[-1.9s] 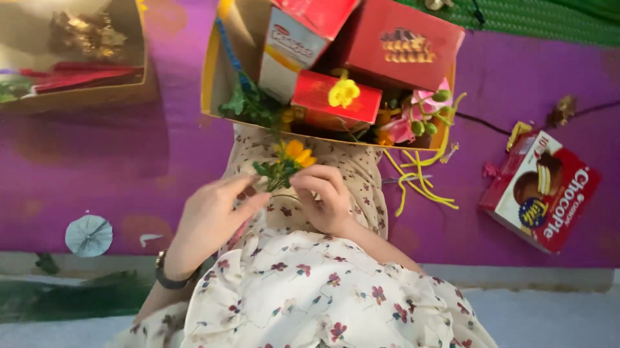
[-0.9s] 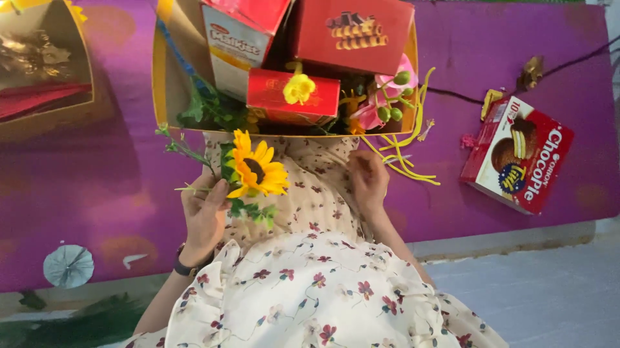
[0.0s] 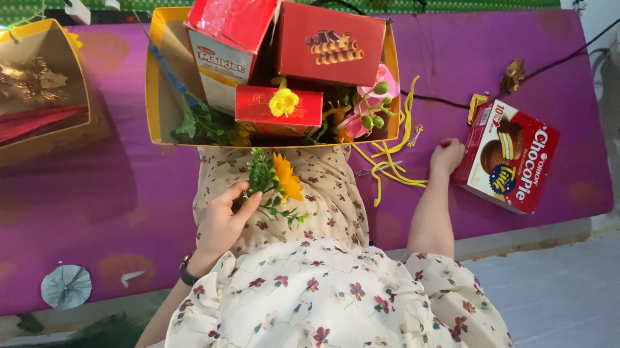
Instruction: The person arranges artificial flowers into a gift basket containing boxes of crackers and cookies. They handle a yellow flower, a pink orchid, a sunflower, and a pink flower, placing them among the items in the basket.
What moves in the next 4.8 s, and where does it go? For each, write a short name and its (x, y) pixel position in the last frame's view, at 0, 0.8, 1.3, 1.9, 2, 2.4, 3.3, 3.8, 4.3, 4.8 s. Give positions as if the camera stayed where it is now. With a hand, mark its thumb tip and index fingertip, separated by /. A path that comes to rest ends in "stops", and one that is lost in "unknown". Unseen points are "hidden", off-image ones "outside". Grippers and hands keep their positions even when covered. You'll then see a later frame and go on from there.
yellow sunflower with green leaves: (275, 181) (265, 191) (246, 212) (219, 242) stops
pink pipe-cleaner flower: hidden (365, 174) (270, 212) (278, 200) (274, 197) (275, 203) (262, 208) (263, 213) (244, 223) (251, 221)
left hand: (259, 197)/(250, 190) (273, 212)/(272, 190) (275, 210)/(282, 197) (275, 195)/(281, 184) (270, 194)/(276, 182) (284, 205)/(286, 181) (277, 204)/(278, 189) (277, 211)/(277, 207) (249, 215)/(260, 222) (255, 214)/(266, 221)
right hand: (438, 147)/(443, 144) (366, 177)/(390, 171) (297, 205)/(302, 185) (308, 185)/(314, 174) (307, 187)/(312, 176) (302, 185)/(306, 172) (294, 195)/(301, 185) (303, 181)/(307, 168) (286, 206)/(291, 193) (287, 206)/(294, 199)

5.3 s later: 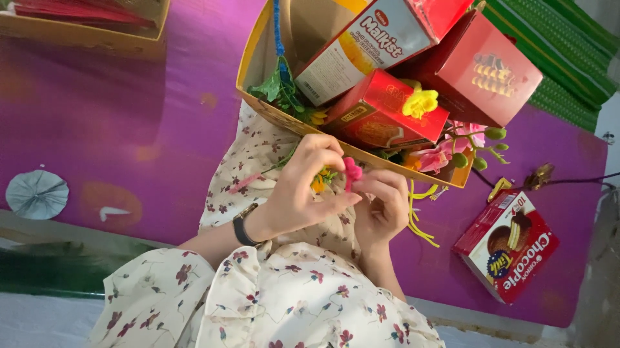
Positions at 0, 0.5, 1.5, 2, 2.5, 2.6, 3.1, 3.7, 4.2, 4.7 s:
pink pipe-cleaner flower: (352, 172) (355, 167) (357, 165) (386, 167) (427, 196) (434, 213) (424, 239) (314, 154) (322, 166) (317, 165)
left hand: (356, 194)/(345, 170) (348, 173)/(348, 173) (348, 176)/(356, 175) (380, 167)/(372, 167) (415, 205)/(408, 198) (422, 216)/(423, 213) (409, 241)/(414, 240) (308, 166)/(310, 164) (315, 186)/(321, 178) (313, 175)/(315, 164)
right hand: (351, 181)/(356, 184) (358, 180)/(370, 182) (368, 174)/(374, 167) (379, 173)/(388, 155) (296, 242)/(297, 197) (270, 246)/(277, 220) (282, 227)/(282, 202) (324, 181)/(312, 167) (320, 176)/(318, 168) (317, 178)/(314, 176)

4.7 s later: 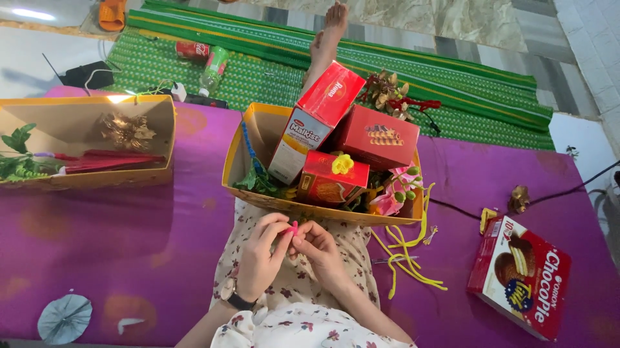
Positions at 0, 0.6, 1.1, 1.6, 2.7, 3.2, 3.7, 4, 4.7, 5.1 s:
pink pipe-cleaner flower: (294, 228) (290, 232) (291, 243) (288, 245) (288, 250) (294, 247) (295, 243) (298, 243) (296, 234) (296, 236)
left hand: (291, 237)/(290, 227) (284, 237)/(287, 230) (285, 242)/(287, 238) (283, 242)/(280, 241) (285, 248)/(286, 243) (297, 251)/(291, 242) (294, 239)/(295, 240) (291, 239)/(296, 239) (286, 235)/(290, 234) (287, 237)/(291, 235)
right hand: (297, 239)/(295, 238) (290, 245)/(292, 242) (297, 241)/(292, 229) (291, 251)/(295, 244) (295, 244)/(295, 242) (297, 238)/(300, 238) (301, 238)/(304, 238) (306, 233)/(306, 231) (302, 236)/(303, 229) (303, 239)/(305, 233)

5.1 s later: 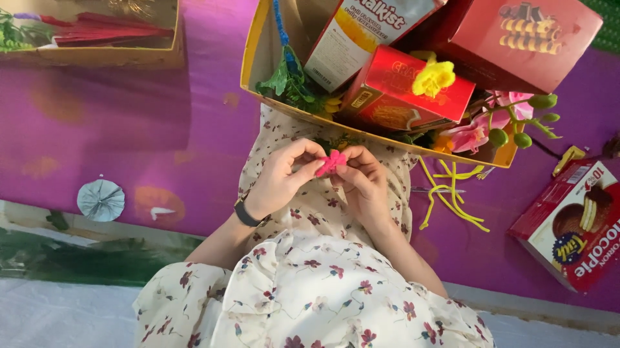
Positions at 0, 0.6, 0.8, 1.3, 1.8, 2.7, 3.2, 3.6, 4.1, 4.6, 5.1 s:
pink pipe-cleaner flower: (332, 162) (331, 168) (330, 173) (335, 162) (333, 161) (332, 158) (332, 154) (331, 159) (327, 145) stops
right hand: (340, 167)/(342, 159) (342, 172)/(346, 164) (343, 170)/(345, 167) (344, 171)/(341, 166) (335, 169)/(336, 166) (341, 161)/(338, 161) (336, 167)/(346, 157) (345, 159)/(350, 156) (335, 148)/(338, 144) (331, 154)/(334, 150) (335, 155)/(333, 153)

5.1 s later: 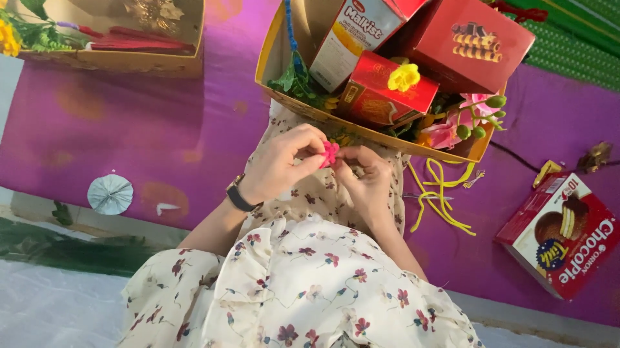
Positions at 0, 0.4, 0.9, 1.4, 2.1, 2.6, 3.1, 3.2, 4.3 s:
pink pipe-cleaner flower: (328, 154) (328, 150) (324, 145) (326, 150) (336, 152) (337, 156) (323, 146) (327, 151) (343, 153)
left hand: (321, 156)/(320, 158) (330, 163)/(327, 154) (322, 157)/(324, 159) (324, 159)/(319, 162) (326, 154)/(329, 157) (320, 144)/(329, 150) (322, 140)/(313, 150) (323, 144)/(314, 156) (335, 151)/(338, 152)
right hand: (336, 161)/(335, 159) (333, 159)/(340, 145) (337, 150)/(334, 145) (339, 151)/(338, 150) (345, 152)/(340, 156) (340, 158)/(334, 161) (330, 160)/(339, 146) (320, 162)/(329, 150) (347, 158)/(349, 154)

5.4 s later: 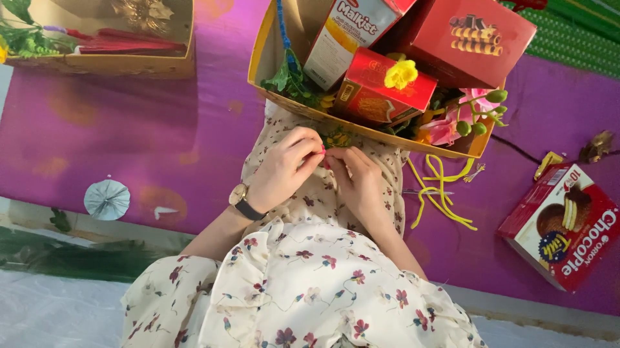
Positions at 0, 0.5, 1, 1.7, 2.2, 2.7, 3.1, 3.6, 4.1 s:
pink pipe-cleaner flower: (324, 156) (331, 167) (325, 154) (331, 166) (339, 157) (339, 156) (322, 153) (317, 149) (320, 158)
left hand: (320, 153)/(319, 157) (324, 154)/(329, 157) (320, 150)/(321, 152) (324, 152)/(328, 152) (328, 158)/(333, 147) (331, 159)/(331, 152) (313, 143)/(317, 143) (309, 138)/(312, 139) (317, 147)/(319, 146)
right hand: (331, 157)/(327, 158) (332, 162)/(329, 163) (321, 165)/(331, 149) (329, 174)/(336, 161) (328, 172)/(344, 161) (343, 161)/(345, 157) (329, 167)/(328, 169) (327, 172)/(326, 173) (333, 158)/(330, 151)

